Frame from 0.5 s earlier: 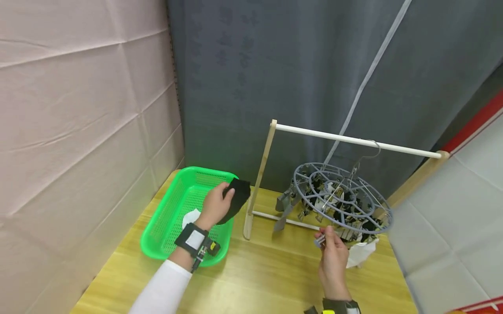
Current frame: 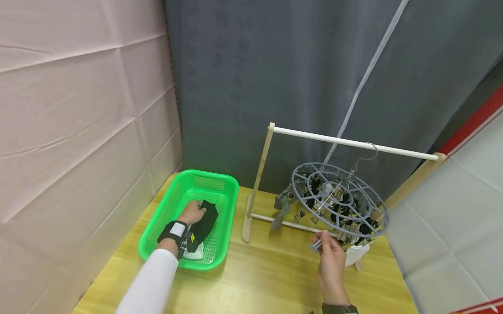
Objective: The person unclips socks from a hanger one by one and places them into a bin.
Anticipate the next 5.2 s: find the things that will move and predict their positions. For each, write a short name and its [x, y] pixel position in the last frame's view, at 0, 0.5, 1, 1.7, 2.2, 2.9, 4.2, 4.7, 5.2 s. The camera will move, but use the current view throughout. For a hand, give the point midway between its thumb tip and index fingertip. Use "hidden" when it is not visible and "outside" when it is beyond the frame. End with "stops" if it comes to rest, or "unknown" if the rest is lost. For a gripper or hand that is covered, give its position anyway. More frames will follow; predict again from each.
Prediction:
gray sock: [280, 216] [280, 216] [280, 216] [280, 216] [280, 216] [280, 216] [280, 216] [303, 260] [302, 256]

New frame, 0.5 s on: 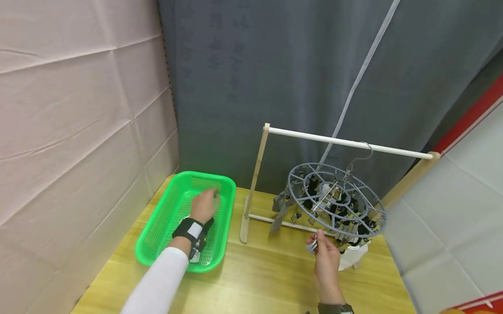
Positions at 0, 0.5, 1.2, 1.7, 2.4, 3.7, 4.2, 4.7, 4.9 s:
gray sock: [279, 218] [279, 218] [279, 218] [279, 218] [279, 218] [279, 218] [288, 263] [289, 258] [289, 259]
right hand: [319, 235] [322, 241] [325, 221] [330, 226] [326, 225] [322, 237] stops

